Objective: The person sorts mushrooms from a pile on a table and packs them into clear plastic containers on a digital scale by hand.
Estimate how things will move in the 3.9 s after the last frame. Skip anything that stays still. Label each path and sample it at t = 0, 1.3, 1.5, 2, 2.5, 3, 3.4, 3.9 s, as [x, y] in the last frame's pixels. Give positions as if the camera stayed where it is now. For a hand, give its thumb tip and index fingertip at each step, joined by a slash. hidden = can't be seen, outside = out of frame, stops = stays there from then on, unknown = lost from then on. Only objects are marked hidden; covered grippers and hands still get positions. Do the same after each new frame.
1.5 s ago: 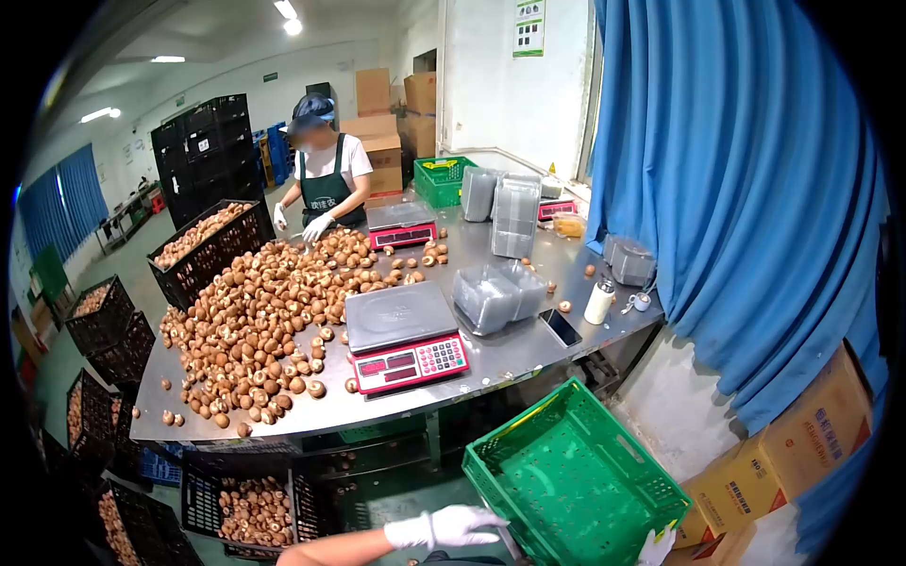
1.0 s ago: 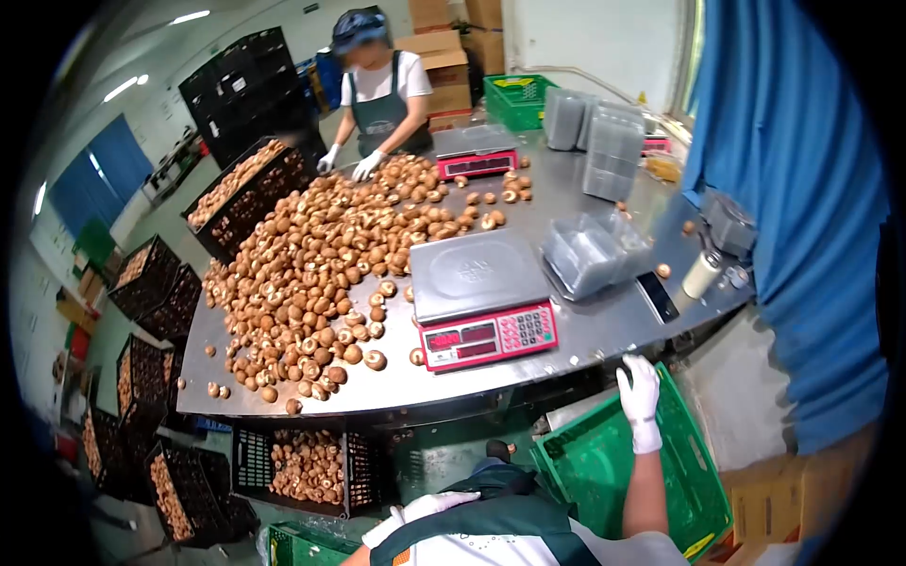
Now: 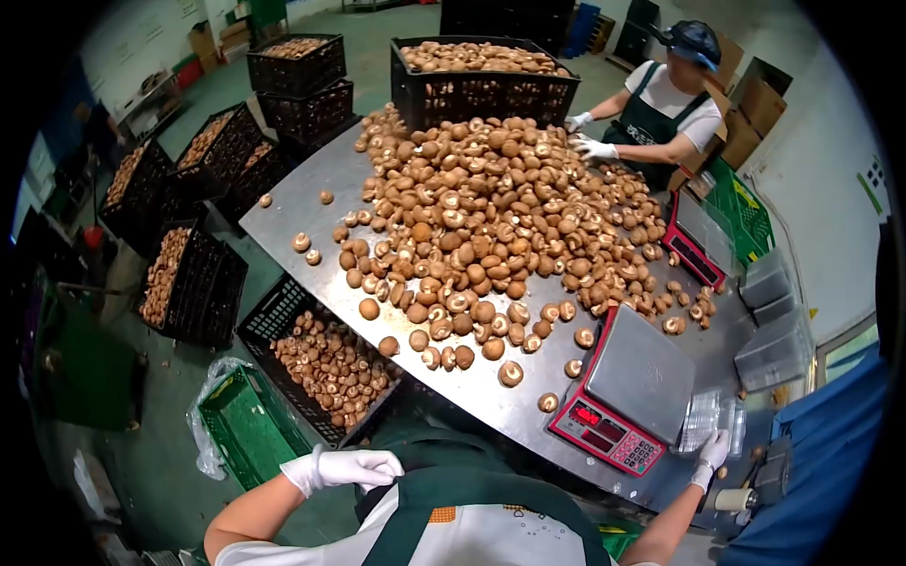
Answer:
clear plastic clamshell container: [705, 422] [656, 375] stops
left hand: [387, 480]/[398, 480] [375, 406]/[397, 401] [367, 389]/[385, 387] [387, 337]/[408, 331] [398, 357]/[414, 356] [473, 425]/[490, 423] [517, 462]/[522, 447] [483, 454]/[485, 438]
right hand: [716, 431]/[716, 435] [520, 474]/[519, 471] [504, 455]/[503, 455] [488, 394]/[481, 402] [489, 390]/[476, 402] [534, 424]/[521, 436] [523, 448]/[516, 457] [542, 399]/[535, 406]

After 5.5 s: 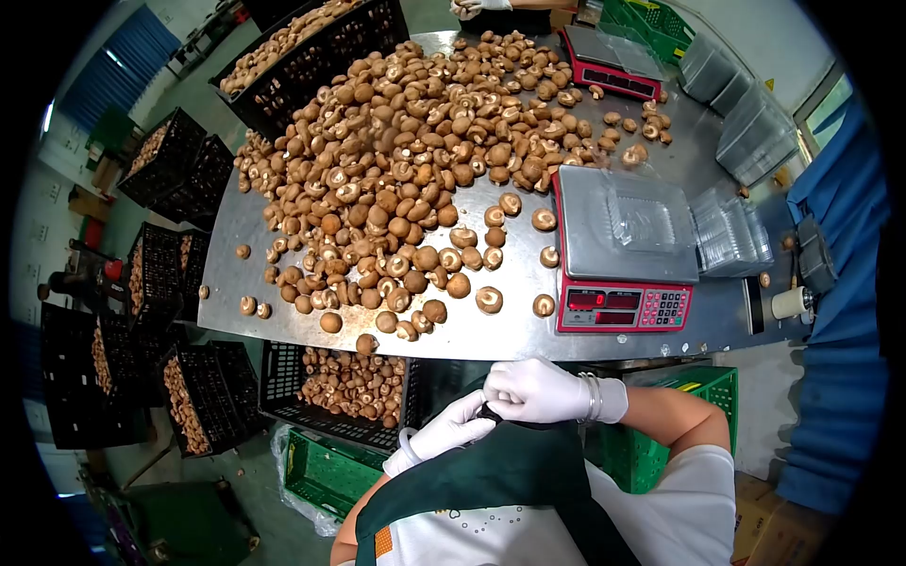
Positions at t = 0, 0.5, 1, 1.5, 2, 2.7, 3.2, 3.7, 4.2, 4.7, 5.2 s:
left hand: [496, 418]/[505, 401] [506, 425]/[519, 408] [516, 419]/[524, 411] [517, 431]/[516, 414] [522, 411]/[516, 403] [488, 423]/[479, 401] [506, 428]/[500, 407] [514, 442]/[511, 425] [495, 412]/[495, 399] [494, 442]/[500, 418] [396, 413]/[397, 397]
right hand: [492, 406]/[500, 400] [501, 412]/[502, 408] [511, 419]/[503, 413] [511, 407]/[505, 402] [510, 374]/[508, 366] [484, 368]/[482, 363] [502, 412]/[467, 381] [563, 396]/[569, 380] [552, 416]/[531, 387] [624, 390]/[630, 386] [542, 396]/[538, 385]

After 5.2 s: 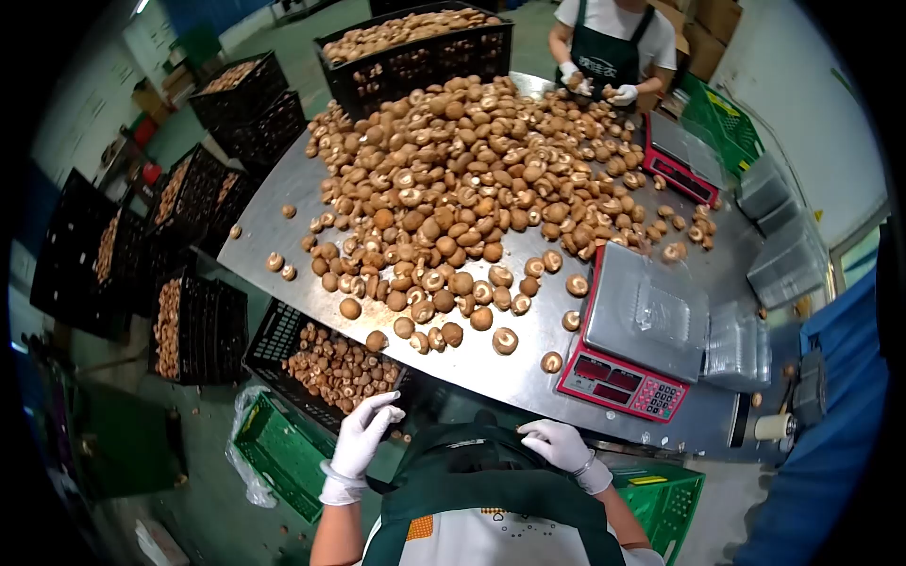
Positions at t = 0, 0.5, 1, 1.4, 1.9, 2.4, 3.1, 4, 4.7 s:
brown mushroom: [504, 341] [503, 339] [474, 288] hidden hidden hidden hidden hidden hidden
brown mushroom: hidden hidden hidden hidden hidden hidden hidden [358, 225] [316, 272]
left hand: [391, 411]/[395, 397] [347, 398]/[349, 388] [381, 348]/[376, 326] [302, 340]/[300, 332] [362, 318]/[351, 295] [354, 316]/[342, 295] [291, 308]/[279, 295] [343, 219]/[362, 216] [301, 268]/[318, 260]
right hand: [526, 441]/[526, 431] [486, 350]/[487, 340] [459, 293]/[462, 265] [373, 333]/[368, 297] [368, 308]/[353, 272] [392, 284]/[389, 264] [340, 282]/[335, 258] [361, 217]/[369, 190] [338, 257]/[332, 257]

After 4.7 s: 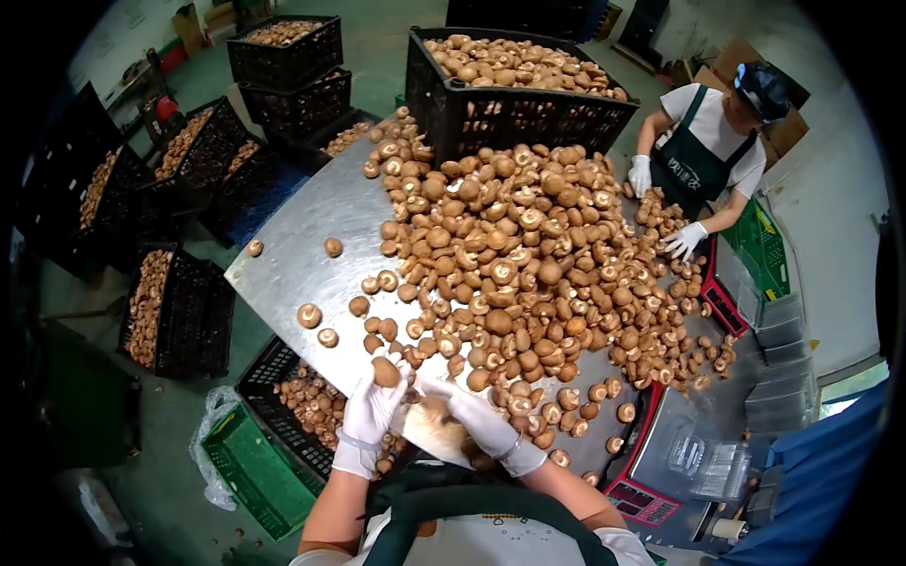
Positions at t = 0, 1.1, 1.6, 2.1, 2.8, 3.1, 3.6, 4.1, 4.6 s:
brown mushroom: hidden hidden [515, 351] [440, 449] hidden hidden hidden hidden hidden
handful of brown mushrooms: hidden hidden hidden hidden [549, 388] [567, 402] [490, 433] [400, 400] hidden
left hand: [367, 365]/[386, 353] [408, 406]/[424, 402] [438, 420]/[452, 415] [449, 424]/[468, 423] [376, 422]/[377, 410] [458, 413]/[463, 399] [488, 460]/[489, 414] [378, 394]/[401, 382] [414, 424]/[421, 418]
right hand: [450, 399]/[426, 380] [698, 438]/[708, 429] [531, 352]/[526, 335] [472, 455]/[476, 421] [539, 389]/[547, 377] [591, 399]/[562, 382] [510, 419]/[477, 414] [441, 465]/[432, 437] [568, 422]/[579, 407]

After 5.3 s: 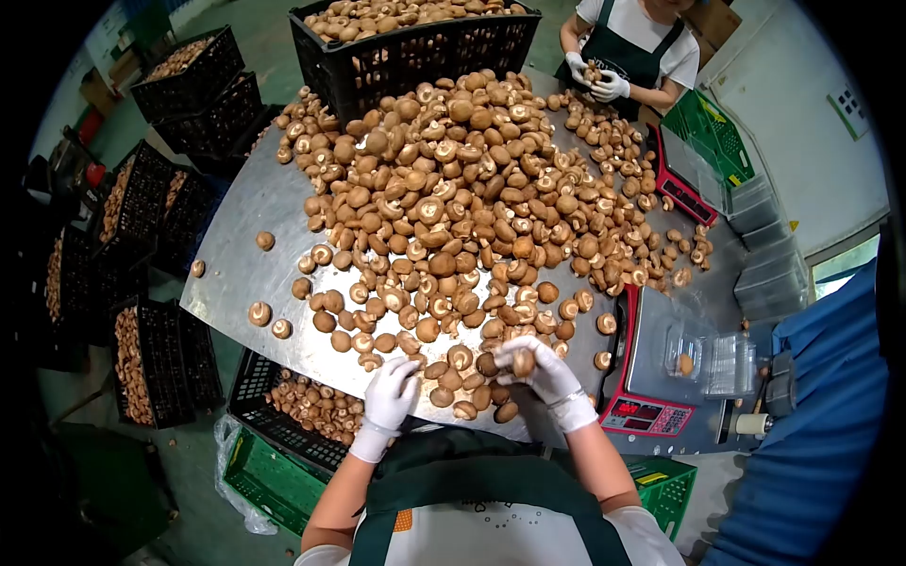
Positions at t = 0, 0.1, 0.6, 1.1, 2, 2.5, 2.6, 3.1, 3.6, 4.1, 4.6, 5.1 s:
handful of brown mushrooms: [521, 362] [509, 398] [489, 380] [452, 396] [695, 350] stops
brown mushroom: hidden hidden hidden hidden hidden [454, 357] [453, 351] [459, 389] [710, 344] hidden hidden hidden
brown mushroom: hidden hidden hidden hidden hidden hidden hidden hidden hidden hidden [519, 333] [462, 394]
left hand: [415, 379]/[415, 361] [402, 385]/[396, 363] [366, 368]/[405, 357] [474, 416]/[445, 359] [408, 391]/[402, 368] [443, 356]/[444, 346] [443, 354]/[448, 348] [440, 391]/[446, 392] [393, 388]/[400, 382] [423, 388]/[444, 379] [360, 398]/[366, 388] [467, 405]/[469, 361]
right hand: [537, 345]/[508, 350] [492, 383]/[488, 376] [485, 370]/[471, 363] [438, 374]/[430, 357] [666, 336]/[673, 325] [529, 371]/[528, 353] [555, 364]/[547, 350] [459, 403]/[457, 371] [704, 348]/[719, 329] [545, 324]/[544, 307] [524, 337]/[514, 320] [473, 373]/[445, 394]

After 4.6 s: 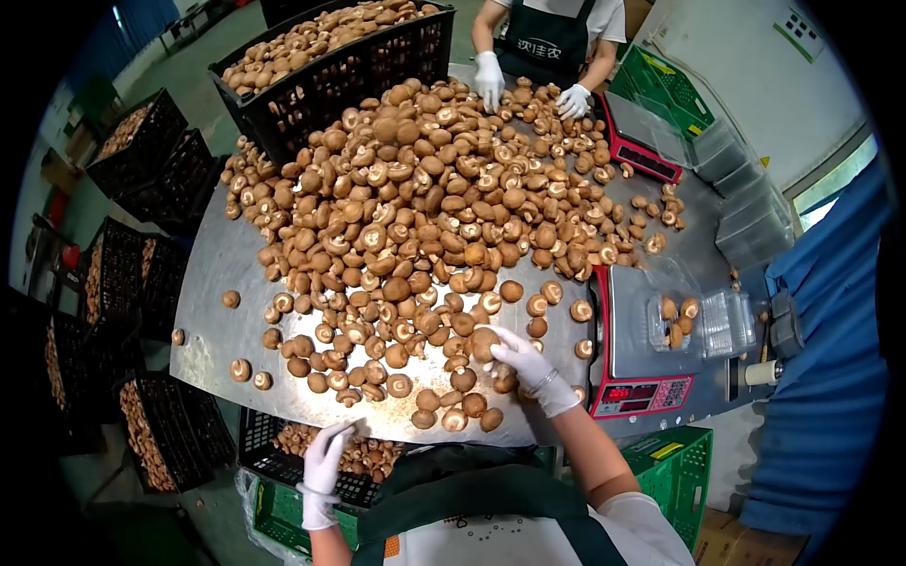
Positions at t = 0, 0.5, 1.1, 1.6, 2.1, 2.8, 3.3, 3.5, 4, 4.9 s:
brown mushroom: [484, 344] [434, 417] [314, 437] hidden hidden hidden hidden hidden hidden hidden
heap of brown mushrooms: hidden hidden hidden hidden hidden [376, 240] [376, 240] [376, 240] [370, 242] [408, 289]
left hand: [342, 436]/[346, 425] [440, 428]/[431, 386] [291, 432]/[308, 422] [426, 409]/[439, 384] [420, 411]/[425, 400] [472, 444]/[462, 440] [291, 428]/[290, 418] [267, 405]/[264, 396] [241, 257]/[247, 258] [320, 245]/[336, 240]
right hand: [488, 348]/[478, 331] [442, 394]/[421, 418] [451, 372]/[445, 335] [492, 400]/[480, 375] [674, 308]/[684, 292] [532, 395]/[522, 378] [433, 463]/[409, 438] [447, 420]/[431, 394] [400, 188]/[396, 151] [393, 201]/[380, 182]

